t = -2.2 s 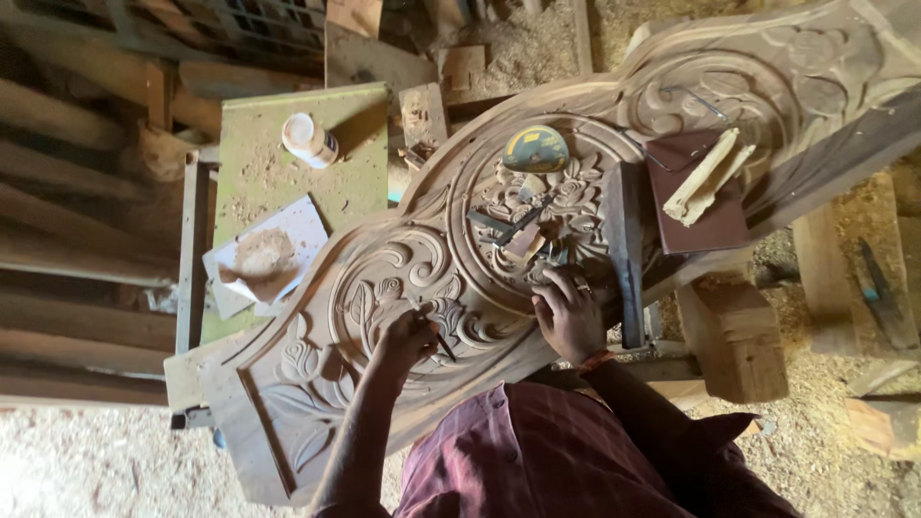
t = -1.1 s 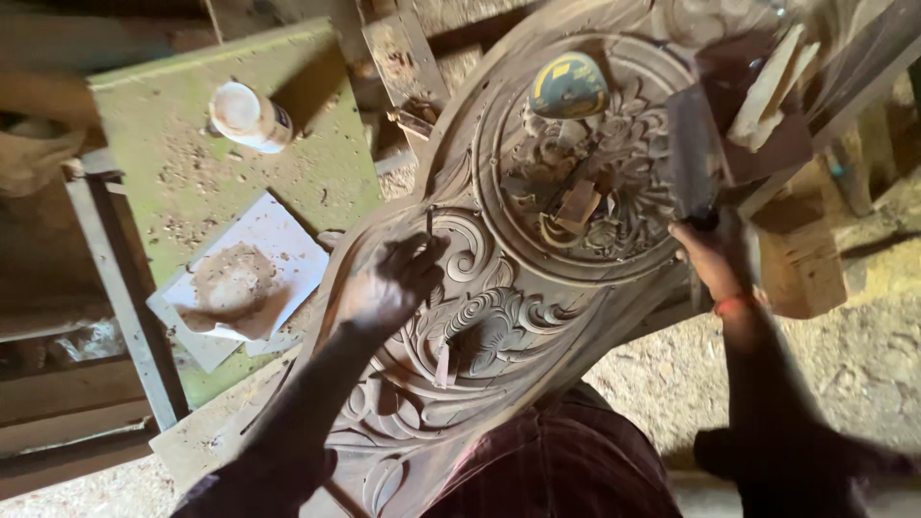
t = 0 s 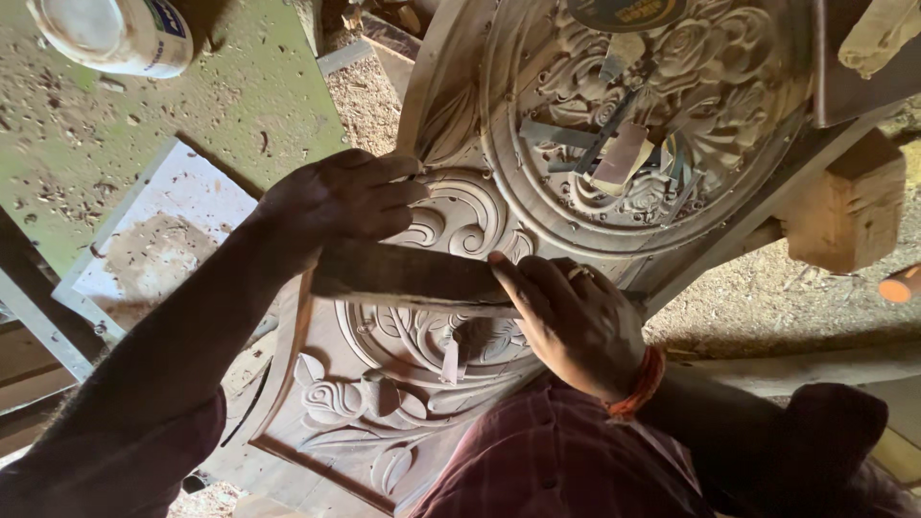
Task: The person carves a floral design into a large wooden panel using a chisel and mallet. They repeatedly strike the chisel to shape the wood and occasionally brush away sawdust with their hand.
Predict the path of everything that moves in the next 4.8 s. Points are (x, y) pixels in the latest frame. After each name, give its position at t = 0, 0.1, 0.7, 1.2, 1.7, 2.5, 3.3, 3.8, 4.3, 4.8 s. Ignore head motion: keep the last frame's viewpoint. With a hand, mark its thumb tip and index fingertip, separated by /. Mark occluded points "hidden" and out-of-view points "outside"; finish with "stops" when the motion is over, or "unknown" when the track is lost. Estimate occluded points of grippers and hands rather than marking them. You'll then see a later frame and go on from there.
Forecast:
dark wooden mallet stick: (460, 281) (448, 309) (457, 302) (477, 283) (485, 309) (499, 292) (523, 259) (534, 252) (511, 315) (498, 331)
thin metal chisel: (412, 176) (411, 176) (410, 188) (413, 198) (416, 189) (417, 151) (418, 145) (414, 149) (400, 153) (399, 159)
left hand: (387, 228)/(407, 215) (380, 223)/(400, 214) (388, 208)/(409, 207) (402, 204)/(410, 209) (424, 208)/(423, 207) (430, 206)/(419, 196) (432, 203)/(433, 180) (435, 172)/(437, 186) (397, 209)/(405, 211) (354, 145)/(381, 135)
right hand: (513, 293)/(499, 263) (511, 300)/(492, 274) (511, 282)/(491, 251) (516, 279)/(500, 239) (528, 276)/(506, 249) (528, 251)/(515, 236) (547, 209)/(543, 205) (549, 213)/(550, 208) (537, 275)/(526, 274) (527, 293)/(511, 290)

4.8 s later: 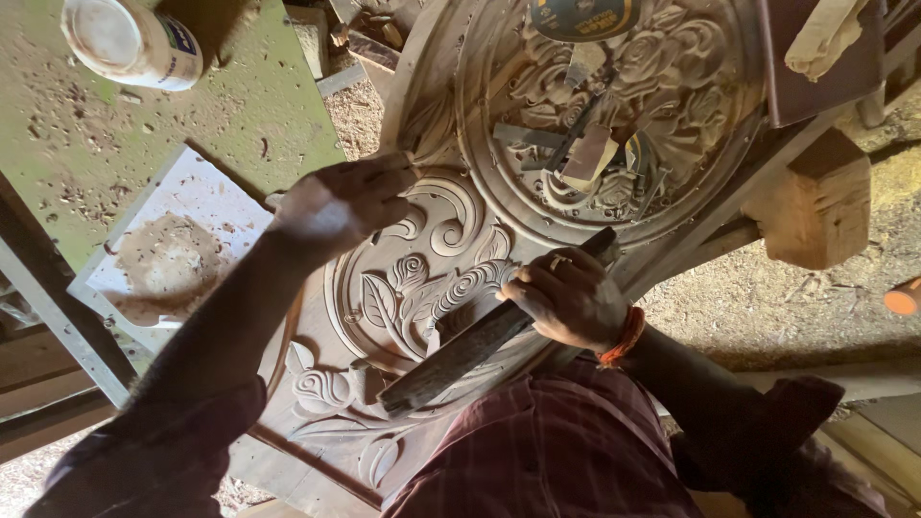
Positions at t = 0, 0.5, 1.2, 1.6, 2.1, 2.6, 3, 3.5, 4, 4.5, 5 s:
dark wooden mallet stick: (492, 328) (459, 270) (450, 291) (477, 301) (494, 291) (513, 258) (520, 267) (547, 228) (559, 253) (509, 338) (473, 349)
thin metal chisel: (403, 167) (393, 186) (409, 191) (423, 191) (439, 174) (435, 163) (426, 155) (425, 149) (329, 136) (415, 166) (405, 189)
left hand: (362, 151)/(387, 144) (372, 181)/(399, 187) (391, 199)/(411, 204) (379, 160)/(413, 152) (401, 210)/(448, 186) (431, 202)/(444, 180) (453, 211)/(445, 174) (445, 188)/(451, 160) (369, 149)/(379, 135) (408, 220)/(407, 223) (398, 207)/(412, 179)
right hand: (521, 294)/(506, 289) (500, 281)/(496, 248) (494, 284)/(485, 251) (515, 263)/(504, 251) (512, 249)/(522, 249) (537, 222)/(540, 222) (544, 229)/(547, 229) (565, 182)/(569, 178) (558, 222)/(580, 207) (520, 309)/(530, 300) (493, 301)/(502, 287)

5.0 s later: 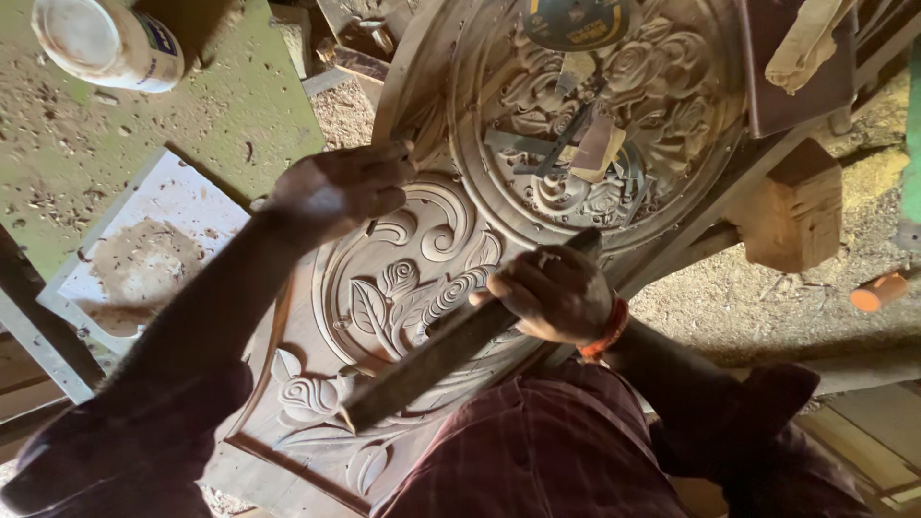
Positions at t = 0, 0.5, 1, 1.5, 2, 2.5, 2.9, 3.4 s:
dark wooden mallet stick: (463, 338) (463, 261) (489, 247) (507, 241) (563, 258) (684, 258) (776, 147) (779, 86)
thin metal chisel: (394, 180) (404, 188) (419, 184) (417, 150) (254, 153) (349, 342) (472, 267) (452, 185)
left hand: (387, 198)/(402, 170) (387, 172)/(405, 153) (418, 207)/(423, 201) (423, 202)/(429, 191) (268, 133)/(253, 112) (352, 333)/(340, 321) (470, 262)/(456, 255) (464, 170)/(456, 172)
right hand: (483, 291)/(493, 276) (512, 273)/(504, 238) (511, 238)/(525, 232) (534, 232)/(544, 227) (586, 275)/(607, 241) (682, 303)/(713, 289) (800, 212)/(800, 145) (815, 152)/(830, 45)

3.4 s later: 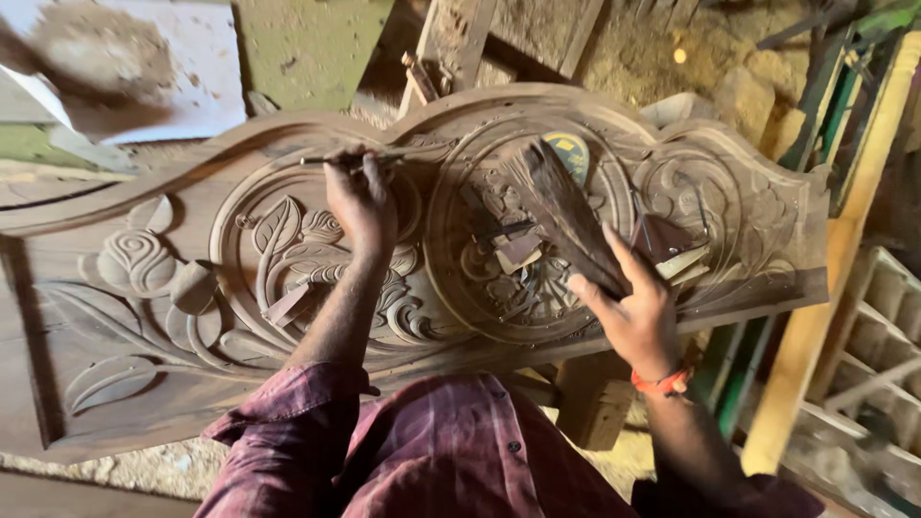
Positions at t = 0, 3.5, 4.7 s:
dark wooden mallet stick: (576, 230) (528, 52) (364, 131)
thin metal chisel: (353, 160) (379, 102) hidden
left hand: (371, 157)/(363, 154) (399, 105)/(385, 89) (412, 173)/(395, 162)
right hand: (572, 280)/(604, 225) (511, 85)/(514, 28) (428, 150)/(371, 107)

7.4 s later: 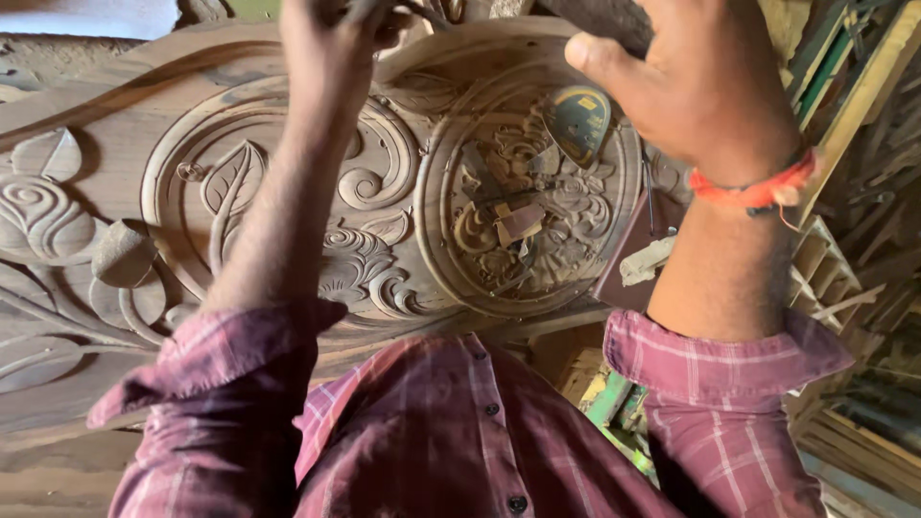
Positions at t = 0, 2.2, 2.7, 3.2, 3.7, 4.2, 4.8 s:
dark wooden mallet stick: (619, 23) hidden (562, 21) (598, 258) (574, 266) (554, 253) (551, 200)
thin metal chisel: (403, 7) (372, 26) (444, 44) (403, 204) (389, 294) (402, 86) (450, 14)
left hand: (392, 2)/(391, 2) (403, 42)/(392, 39) (439, 31)/(432, 15) (423, 208)/(411, 208) (395, 296)/(391, 277) (406, 118)/(391, 107) (428, 21)/outside

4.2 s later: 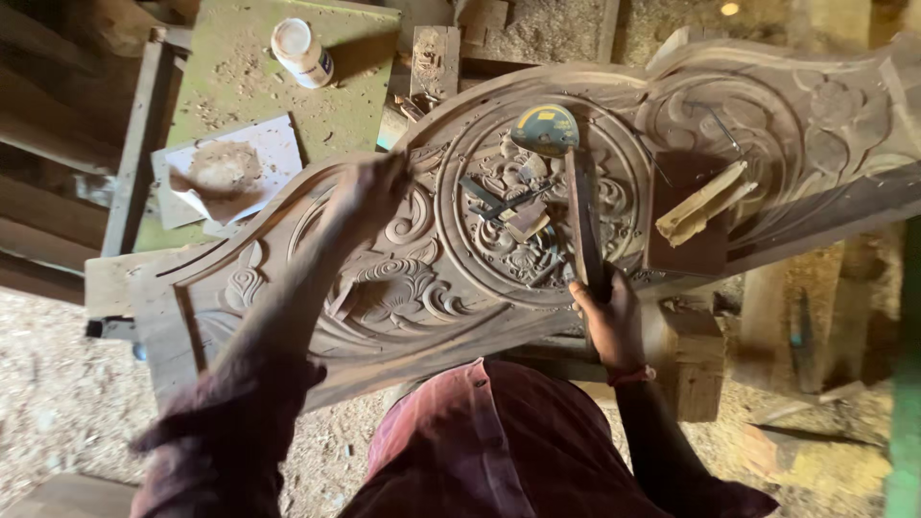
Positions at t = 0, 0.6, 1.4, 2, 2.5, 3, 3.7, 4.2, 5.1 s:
dark wooden mallet stick: (587, 242) (556, 196) (494, 143) (479, 114) (497, 114) (509, 123) (522, 134) (531, 137) (529, 161)
thin metal chisel: (403, 161) (446, 112) (450, 121) (455, 115) (451, 126) (453, 137) (456, 152) (462, 152) (459, 160)
left hand: (410, 178)/(405, 177) (433, 123)/(434, 108) (441, 128)/(436, 112) (444, 126)/(447, 107) (452, 116)/(455, 103) unknown
right hand: (574, 285)/(581, 276) (542, 257)/(565, 234) (494, 200)/(519, 170) (471, 143)/(491, 79) (486, 141)/(506, 74) (494, 142)/(518, 81) (509, 154)/(534, 99) (513, 155)/(544, 106) (521, 183)/(535, 155)

